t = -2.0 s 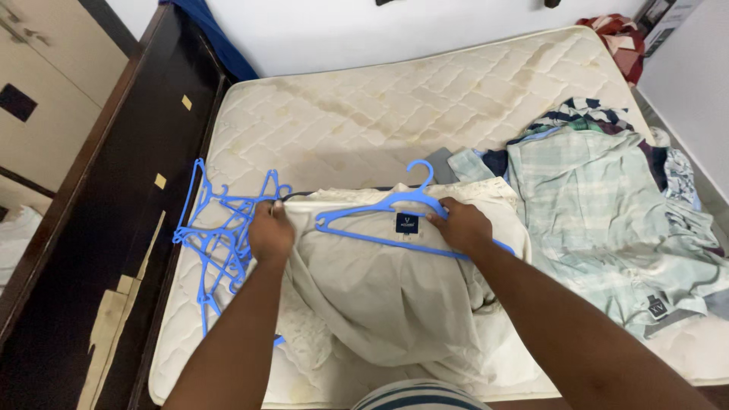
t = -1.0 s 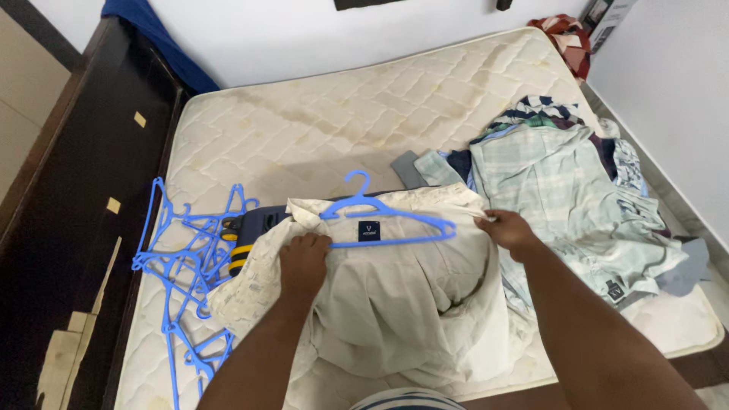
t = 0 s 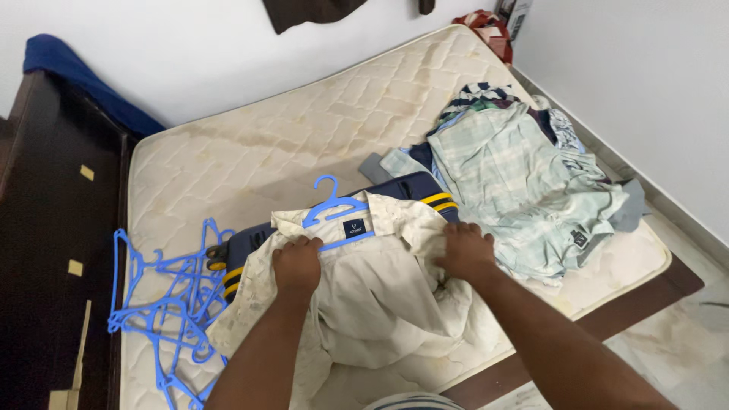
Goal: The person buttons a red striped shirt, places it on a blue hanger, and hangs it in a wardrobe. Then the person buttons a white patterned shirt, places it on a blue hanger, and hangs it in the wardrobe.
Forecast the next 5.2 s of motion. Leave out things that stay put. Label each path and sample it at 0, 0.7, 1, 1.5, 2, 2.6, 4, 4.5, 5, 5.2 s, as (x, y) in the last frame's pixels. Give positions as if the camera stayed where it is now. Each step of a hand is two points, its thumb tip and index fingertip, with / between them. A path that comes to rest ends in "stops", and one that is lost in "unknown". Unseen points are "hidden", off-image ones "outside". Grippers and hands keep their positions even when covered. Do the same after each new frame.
white patterned shirt: (364, 290) (353, 293) (343, 294) (341, 293) (351, 286) (348, 286) (366, 280) (368, 279) (362, 281) (361, 285)
left hand: (313, 253)/(317, 246) (309, 254)/(315, 247) (311, 260)/(314, 252) (313, 265)/(311, 258) (313, 259)/(311, 252) (312, 261)/(310, 253) (303, 240)/(292, 253) (348, 203)/(343, 207) (253, 279)/(222, 284) (261, 309)/(247, 315)
right hand: (434, 262)/(450, 228) (408, 248)/(413, 257) (377, 278)/(382, 271) (375, 216)/(383, 205) (407, 191)/(408, 171) (367, 201)/(365, 191) (388, 231)/(390, 216) stops

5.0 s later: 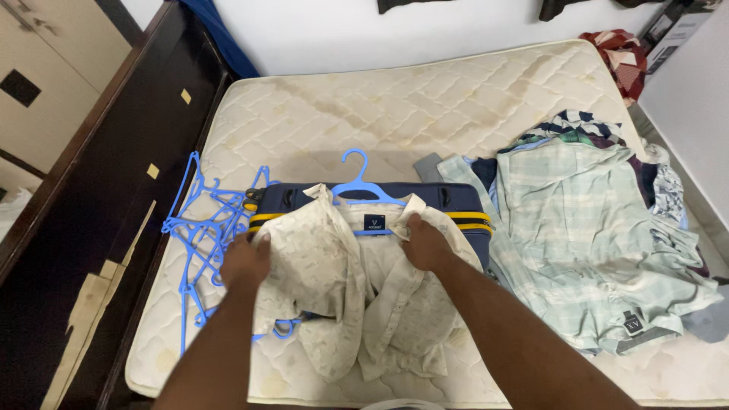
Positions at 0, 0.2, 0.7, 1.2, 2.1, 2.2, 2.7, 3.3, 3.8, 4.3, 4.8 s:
white patterned shirt: (364, 279) (363, 282) (352, 285) (351, 283) (354, 259) (356, 258) (357, 263) (358, 265) (359, 259) (361, 251) (356, 260)
blue plastic hanger: (360, 190) (358, 192) (357, 192) (350, 188) (340, 169) (342, 168) (343, 177) (346, 178) (352, 173) (363, 165) (357, 184)
left hand: (269, 238)/(243, 233) (266, 268)/(256, 268) (255, 244)/(246, 227) (298, 221)/(287, 220) (323, 191)/(300, 190) (317, 196)/(304, 186) (302, 189)/(303, 176) (299, 172)/(288, 176) (301, 183)/(299, 172) (354, 210)/(351, 202) (336, 236)/(331, 220)
right hand: (405, 245)/(413, 229) (404, 244)/(412, 229) (405, 243)/(412, 228) (402, 216)/(405, 210) (372, 230)/(373, 196) (369, 230)/(369, 203) (369, 224)/(381, 215) (366, 227)/(368, 215) (360, 220)/(365, 213) (367, 217)/(373, 208) (383, 228)/(393, 223)

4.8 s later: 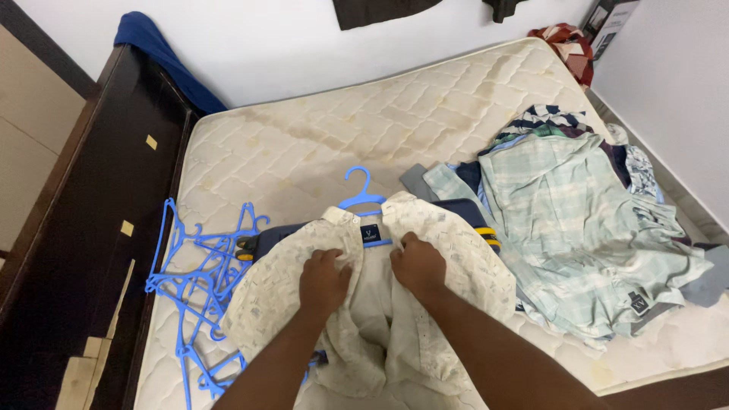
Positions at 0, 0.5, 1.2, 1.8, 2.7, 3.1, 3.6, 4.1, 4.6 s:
left hand: (349, 268)/(340, 253) (368, 270)/(360, 270) (372, 266)/(373, 262) (376, 263)/(377, 260) (376, 261)/(378, 260) (377, 263)/(379, 263) (376, 263)/(378, 261) (372, 263)/(380, 266) (342, 269)/(336, 257)
right hand: (395, 252)/(405, 245) (388, 259)/(387, 264) (399, 262)/(392, 262) (387, 258)/(391, 265) (387, 262)/(385, 262) (387, 260)/(384, 259) (384, 264)/(381, 263) (376, 267)/(380, 268) (421, 258)/(428, 244)

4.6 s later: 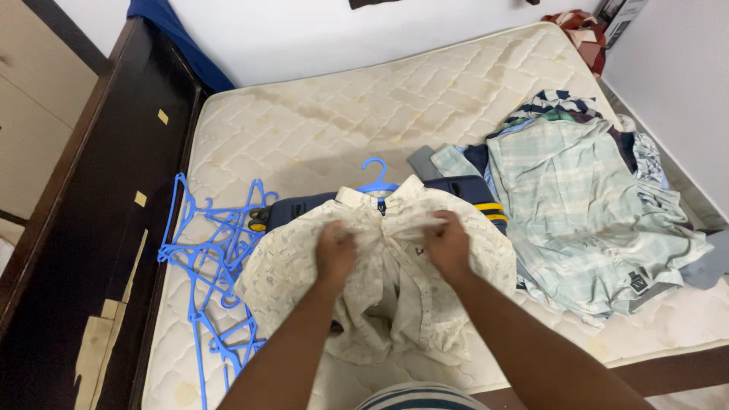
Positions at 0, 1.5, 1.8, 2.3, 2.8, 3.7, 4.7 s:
white patterned shirt: (383, 265) (386, 249) (384, 254) (383, 257) (384, 257) (382, 257) (390, 256)
left hand: (350, 239)/(343, 228) (376, 235)/(370, 235) (378, 239)/(376, 241) (375, 243)/(375, 241) (379, 242)/(373, 238) (373, 244)/(365, 236) (281, 276)/(265, 277)
right hand: (426, 230)/(433, 218) (390, 232)/(395, 227) (388, 238)/(386, 239) (382, 245)/(385, 247) (387, 244)/(386, 247) (381, 248)/(383, 246) (504, 258)/(514, 264)

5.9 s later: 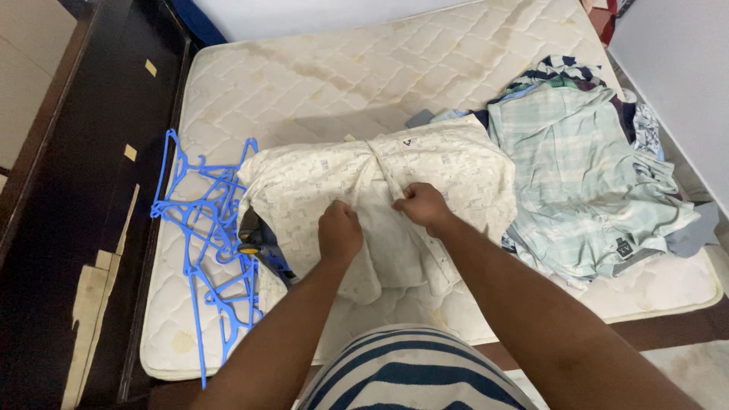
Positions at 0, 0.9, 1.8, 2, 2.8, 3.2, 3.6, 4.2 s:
left hand: (352, 209)/(348, 212) (364, 197)/(362, 200) (377, 197)/(380, 205) (375, 196)/(378, 207) (374, 202)/(379, 204) (369, 205)/(368, 200) (282, 219)/(252, 223) (259, 192)/(242, 193)
right hand: (396, 206)/(404, 205) (387, 194)/(386, 197) (386, 199)/(382, 198) (383, 198)/(381, 197) (377, 205)/(381, 202) (391, 203)/(392, 194) (488, 203)/(520, 205) (500, 170)/(523, 169)

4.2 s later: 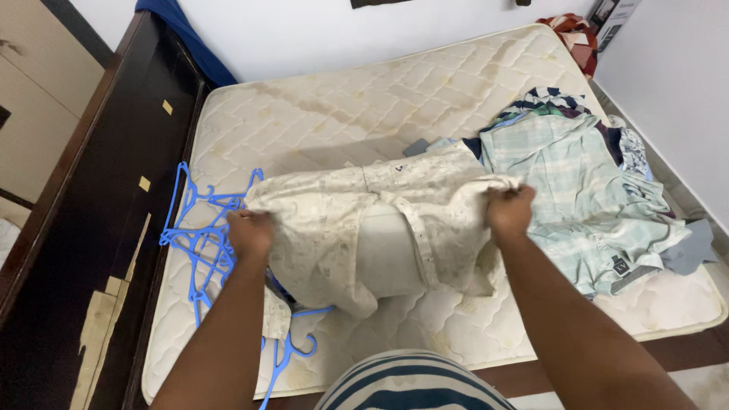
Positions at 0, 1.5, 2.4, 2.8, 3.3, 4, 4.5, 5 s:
left hand: (262, 215)/(246, 216) (365, 240)/(371, 237) (383, 248)/(379, 246) (385, 248)/(383, 246) (380, 244)/(380, 247) (375, 241)/(378, 246) (374, 242)/(377, 249) (373, 248)/(380, 247)
right hand: (492, 190)/(515, 190) (375, 250)/(375, 250) (390, 243)/(397, 228) (391, 246)/(401, 230) (394, 243)/(396, 230) (387, 242)/(394, 232) (384, 250)/(387, 239) (388, 244)/(385, 247)

